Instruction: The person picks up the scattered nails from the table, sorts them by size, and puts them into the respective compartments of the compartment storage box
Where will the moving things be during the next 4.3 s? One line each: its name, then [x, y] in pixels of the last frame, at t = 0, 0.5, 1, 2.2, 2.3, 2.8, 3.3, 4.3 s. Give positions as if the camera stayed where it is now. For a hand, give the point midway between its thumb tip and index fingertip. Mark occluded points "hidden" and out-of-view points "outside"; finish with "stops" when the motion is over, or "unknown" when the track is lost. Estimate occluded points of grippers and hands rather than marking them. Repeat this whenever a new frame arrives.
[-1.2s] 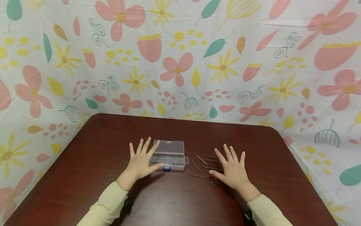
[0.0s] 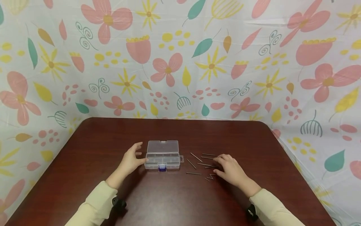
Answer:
long metal nail: [209, 168] [209, 168] [210, 169] [210, 164] [207, 162] [197, 159] [184, 157] [170, 155]
left hand: [150, 151] [152, 156] stops
right hand: [219, 165] [220, 167] [219, 168] [217, 165] [215, 163] [204, 161] [189, 157] [176, 155]

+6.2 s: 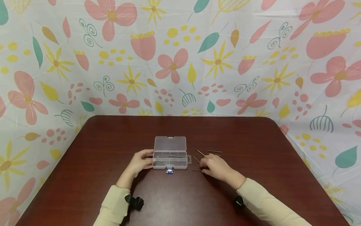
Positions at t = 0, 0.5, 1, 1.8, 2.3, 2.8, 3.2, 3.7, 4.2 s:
long metal nail: [199, 170] [199, 170] [200, 170] [198, 161] [192, 156] [184, 153] [178, 152] [176, 153] hidden
right hand: [208, 170] [208, 170] [211, 168] [206, 162] [198, 155] [191, 153] [184, 151] [182, 152] [190, 151]

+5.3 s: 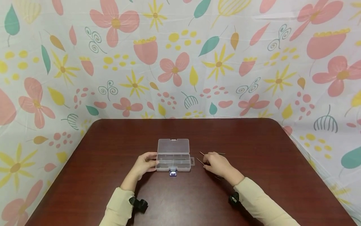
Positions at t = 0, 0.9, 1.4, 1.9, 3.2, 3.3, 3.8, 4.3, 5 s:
long metal nail: [201, 162] [204, 162] [204, 157] [198, 153] [180, 154] [180, 154] [178, 156] hidden hidden
right hand: [210, 165] [217, 166] [216, 159] [209, 156] [192, 155] [191, 155] [189, 157] [194, 155] [212, 156]

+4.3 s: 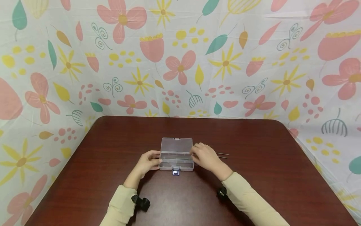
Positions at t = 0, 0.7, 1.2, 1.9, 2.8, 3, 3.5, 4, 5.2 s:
long metal nail: [222, 164] [222, 164] [222, 164] [219, 162] [218, 162] [218, 161] [216, 158] [211, 156] [189, 152]
right hand: [197, 155] [216, 156] [222, 160] [223, 162] [225, 162] [225, 161] [221, 158] [216, 155] [194, 152]

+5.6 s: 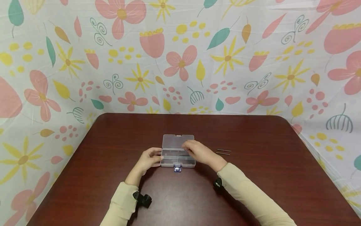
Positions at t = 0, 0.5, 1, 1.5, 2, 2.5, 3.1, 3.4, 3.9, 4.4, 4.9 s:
long metal nail: [211, 153] [211, 153] [211, 153] [211, 153] [210, 153] [210, 153] [210, 151] [212, 148] [210, 146] [201, 149] [192, 155]
right hand: [190, 149] [194, 151] [207, 151] [217, 152] [218, 154] [219, 153] [221, 152] [222, 149] [219, 146] [212, 150] [202, 157]

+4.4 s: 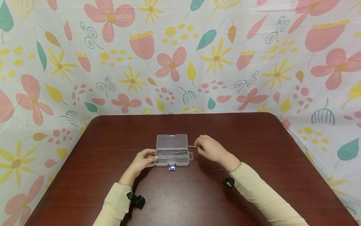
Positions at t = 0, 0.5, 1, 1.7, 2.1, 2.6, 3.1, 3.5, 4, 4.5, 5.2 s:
long metal nail: [193, 146] [185, 153] [181, 157] [179, 157] [179, 157] [179, 155] [179, 152] [179, 152] hidden hidden hidden
right hand: [204, 147] [195, 154] [189, 158] [187, 160] [187, 159] [187, 157] [187, 151] [189, 150] [204, 145] [217, 144] [227, 147]

